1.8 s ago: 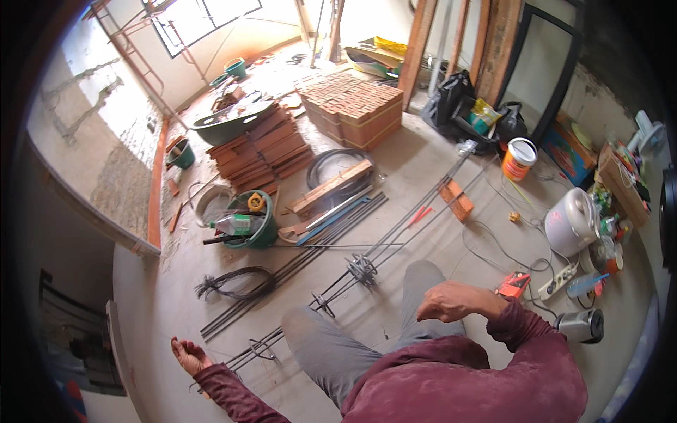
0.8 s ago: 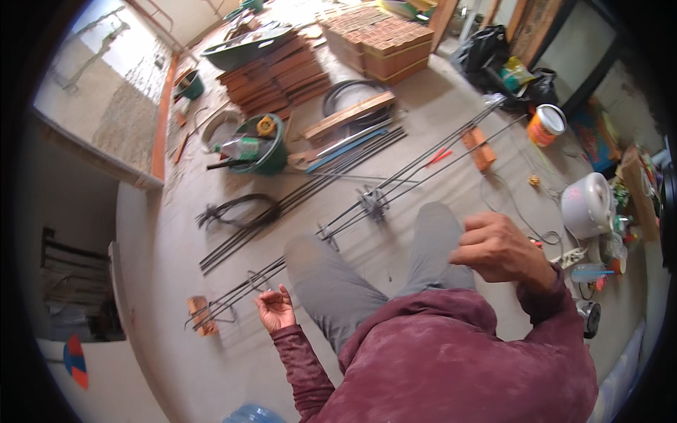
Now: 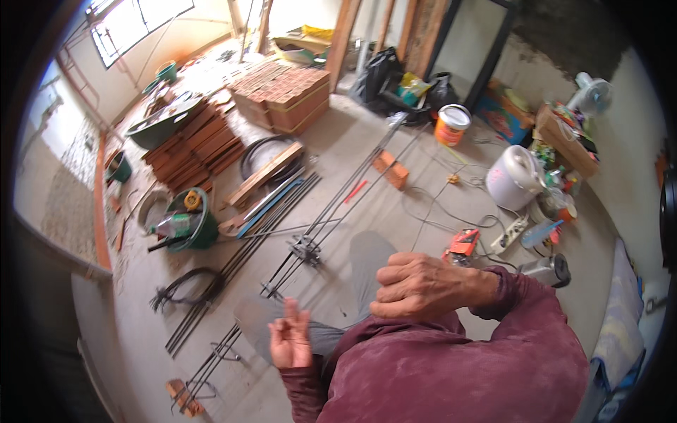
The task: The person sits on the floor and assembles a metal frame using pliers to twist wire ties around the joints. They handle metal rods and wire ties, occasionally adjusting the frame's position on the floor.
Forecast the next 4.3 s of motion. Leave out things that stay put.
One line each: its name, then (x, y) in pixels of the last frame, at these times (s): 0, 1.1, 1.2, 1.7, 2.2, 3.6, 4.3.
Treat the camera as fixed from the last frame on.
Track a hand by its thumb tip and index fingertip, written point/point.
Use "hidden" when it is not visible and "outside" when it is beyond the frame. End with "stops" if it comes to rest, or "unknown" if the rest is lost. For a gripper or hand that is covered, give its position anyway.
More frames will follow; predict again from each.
red and black box package: (461, 247) (461, 247) (461, 247) (461, 247) (461, 247) (460, 256) (472, 219)
thin tie wire: (422, 225) (328, 157) (321, 153) (325, 253) hidden hidden hidden
left hand: (264, 324)/(275, 329) (127, 261)/(127, 270) (134, 257)/(133, 266) (128, 209)/(127, 213) (134, 229)/(137, 230) (236, 198)/(245, 191) (276, 182)/(287, 183)
right hand: (393, 313)/(394, 306) (375, 211)/(370, 210) (379, 165)/(375, 164) (424, 196)/(424, 202) (413, 141)/(408, 145) (457, 252)/(482, 239) (467, 208)/(474, 189)

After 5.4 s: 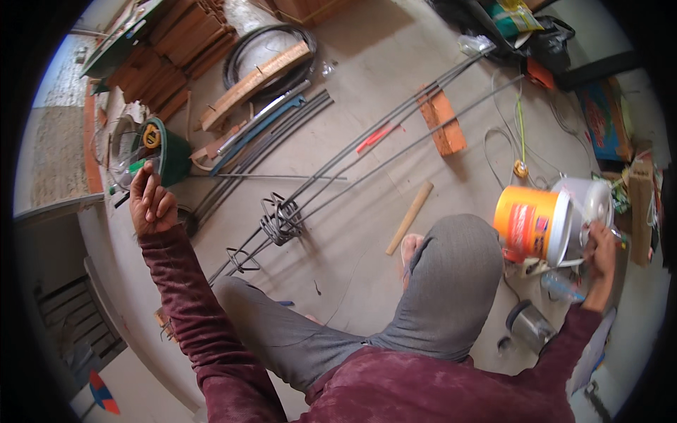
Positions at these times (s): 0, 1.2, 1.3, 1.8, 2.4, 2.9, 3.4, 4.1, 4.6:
orange paint bucket with white lid: (532, 224) (409, 328) (407, 319) (378, 327) stops
thin tie wire: hidden (315, 377) (285, 388) (154, 364) hidden (213, 244) (260, 161) (313, 134) (398, 84)
long rebar frame: (312, 196) (312, 196) (312, 196) (312, 196) (312, 196) (312, 196) (273, 232) (291, 216) (291, 216)
bunch of rebar stirrups: (281, 219) (281, 219) (281, 219) (281, 219) (281, 219) (281, 219) (277, 217) (320, 188) (397, 135)
left hand: (141, 178)/(149, 165) (153, 284)/(163, 280) (147, 282)/(154, 277) (87, 399)/(82, 390) unknown
right hand: (594, 224)/(589, 230) (479, 275)/(478, 280) (508, 210)/(509, 211) (303, 407)/(280, 378) (601, 340)/(571, 338) (307, 115)/(319, 127) (270, 234)/(291, 190) (310, 190)/(327, 163) (391, 124)/(406, 106)

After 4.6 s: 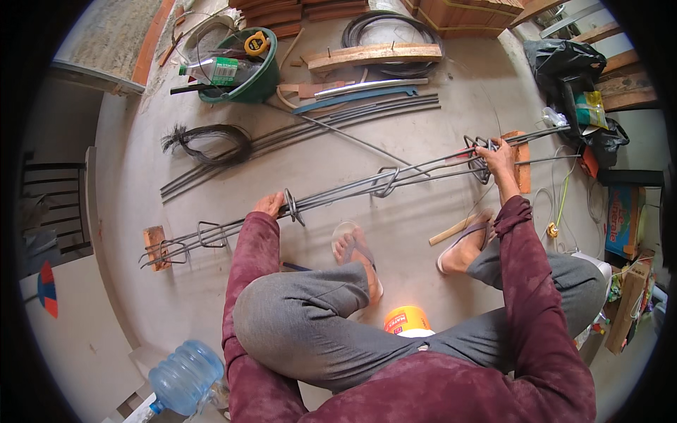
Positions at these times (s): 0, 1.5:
thin tie wire: (496, 119) (388, 118)
single rebar stirrup: (385, 182) (401, 179)
left hand: (282, 194)/(280, 203) (290, 209)/(290, 212)
right hand: (479, 148)/(493, 139) (400, 203)/(406, 199)

